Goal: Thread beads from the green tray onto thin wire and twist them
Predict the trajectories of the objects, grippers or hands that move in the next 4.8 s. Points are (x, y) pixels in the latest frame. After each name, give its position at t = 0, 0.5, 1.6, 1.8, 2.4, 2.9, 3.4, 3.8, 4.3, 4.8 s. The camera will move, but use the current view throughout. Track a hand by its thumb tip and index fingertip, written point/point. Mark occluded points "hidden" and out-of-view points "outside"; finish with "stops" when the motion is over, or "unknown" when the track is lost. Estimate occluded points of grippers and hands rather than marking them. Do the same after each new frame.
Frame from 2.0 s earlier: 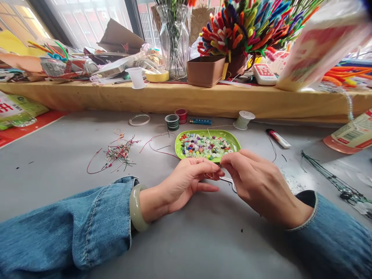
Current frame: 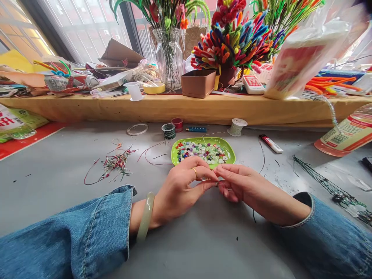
small beaded ring with thin red cord: (219, 181) (220, 197) (210, 179) (207, 179) (215, 172) (208, 172) (211, 179) (220, 186) (220, 192) (210, 174)
left hand: (214, 182)/(220, 179) (222, 190)/(222, 192) (213, 174)/(212, 175) (211, 169)/(213, 175) (216, 174)/(218, 173) (209, 167)/(206, 164) (214, 175)/(213, 173) (220, 186)/(215, 181) (224, 194)/(229, 192) (212, 177)/(213, 170)
right hand: (219, 169)/(216, 182) (231, 159)/(235, 173) (217, 177)/(216, 185) (220, 175)/(222, 189) (231, 160)/(219, 159) (242, 148)/(226, 150) (296, 120)/(294, 103) (230, 139)/(225, 139) (164, 111)/(150, 104) (217, 176)/(210, 177)

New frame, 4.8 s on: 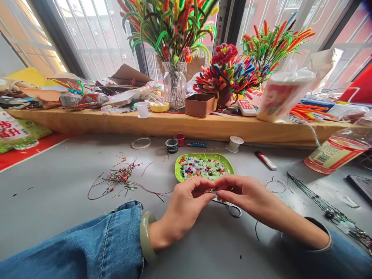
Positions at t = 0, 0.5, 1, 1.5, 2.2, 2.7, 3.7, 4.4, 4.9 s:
small beaded ring with thin red cord: (213, 191) (215, 195) (217, 195) (215, 192) (217, 194) (215, 197) (210, 200) (216, 196) (215, 195)
left hand: (215, 193)/(216, 186) (217, 199)/(218, 195) (217, 191)/(213, 193) (215, 189)/(213, 188) (218, 192)/(217, 191) (217, 193)/(215, 194) (213, 194)/(210, 197) (219, 194)/(214, 197) (216, 192)/(213, 195)
right hand: (220, 192)/(213, 193) (223, 195)/(220, 203) (221, 191)/(223, 201) (231, 186)/(226, 192) (223, 196)/(214, 185) (224, 198)/(214, 189) (224, 195)/(223, 203) stops

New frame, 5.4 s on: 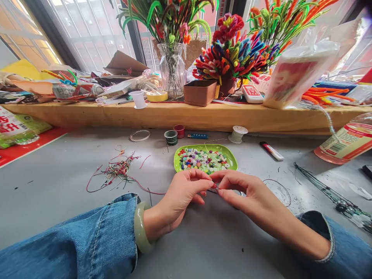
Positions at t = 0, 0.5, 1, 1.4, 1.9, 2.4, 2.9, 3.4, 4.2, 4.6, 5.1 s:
small beaded ring with thin red cord: (214, 186) (218, 188) (215, 187) (214, 184) (215, 188) (214, 186) (209, 182) (205, 177) (211, 181) stops
left hand: (214, 184)/(211, 184) (220, 188)/(215, 184) (217, 186)/(213, 180) (214, 182)/(210, 176) (217, 187)/(213, 176) (215, 186)/(211, 174) (211, 183)/(207, 172) (209, 177)/(203, 169) (209, 176)/(211, 177) stops
right hand: (224, 191)/(223, 200) (225, 184)/(225, 194) (221, 190)/(218, 199) (223, 191)/(216, 183) (227, 189)/(224, 191) (228, 189)/(220, 185) (298, 142)/(297, 148) (222, 187)/(212, 176) (218, 182)/(214, 183) (215, 179)/(213, 184) (216, 180)/(214, 186)

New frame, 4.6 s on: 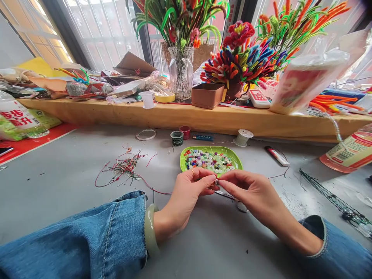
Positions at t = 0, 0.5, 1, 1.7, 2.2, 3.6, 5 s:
small beaded ring with thin red cord: (216, 182) (216, 181) (216, 182) (217, 181) (217, 184) (223, 187) (224, 189)
left hand: (216, 176)/(217, 178) (216, 176)/(217, 178) (216, 174)/(218, 175) (216, 175)/(218, 175) (217, 176)/(218, 176) (222, 183)/(225, 179) (227, 188)/(223, 182)
right hand: (222, 181)/(219, 185) (223, 181)/(220, 187) (224, 179)/(217, 181) (230, 181)/(229, 185) (225, 180)/(222, 187) (226, 182)/(225, 190) (227, 180)/(230, 185)

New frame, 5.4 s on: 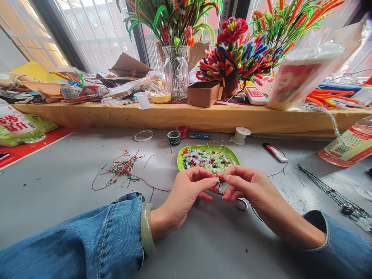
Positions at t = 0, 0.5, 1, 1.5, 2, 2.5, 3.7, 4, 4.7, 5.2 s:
right hand: (222, 175)/(222, 181) (222, 180)/(211, 174) (223, 181)/(215, 180) (222, 182)/(219, 188) (222, 181)/(218, 186) (225, 175)/(217, 171) (223, 181)/(220, 190) (222, 182)/(220, 191) (224, 181)/(221, 182) (225, 183)/(222, 184)

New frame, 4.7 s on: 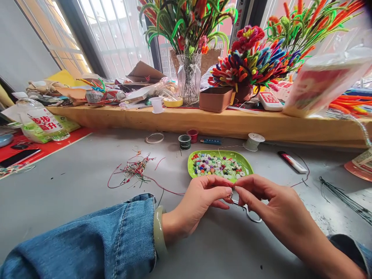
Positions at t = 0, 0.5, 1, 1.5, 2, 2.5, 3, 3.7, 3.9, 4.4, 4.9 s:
small beaded ring with thin red cord: (232, 195) (231, 192) (226, 195) (225, 196) (219, 202) (223, 197) (224, 199) (230, 190) (230, 189) (229, 193) (229, 193)
left hand: (233, 189)/(236, 186) (232, 190)/(234, 191) (230, 188)/(232, 191) (229, 191)/(228, 193) (228, 199)/(225, 199) (225, 185)/(233, 192) (230, 195)/(228, 196) (231, 190)/(228, 187) (232, 188)/(228, 186) (233, 196)/(231, 192) (231, 194)/(229, 194)
right hand: (237, 189)/(234, 190) (238, 192)/(235, 192) (235, 195)/(233, 193) (235, 197)/(232, 195) (240, 198)/(234, 201) (241, 194)/(237, 194) (237, 195)/(236, 196) (238, 187)/(226, 178) (236, 192)/(226, 180) (237, 198)/(229, 187) (236, 201)/(227, 187)

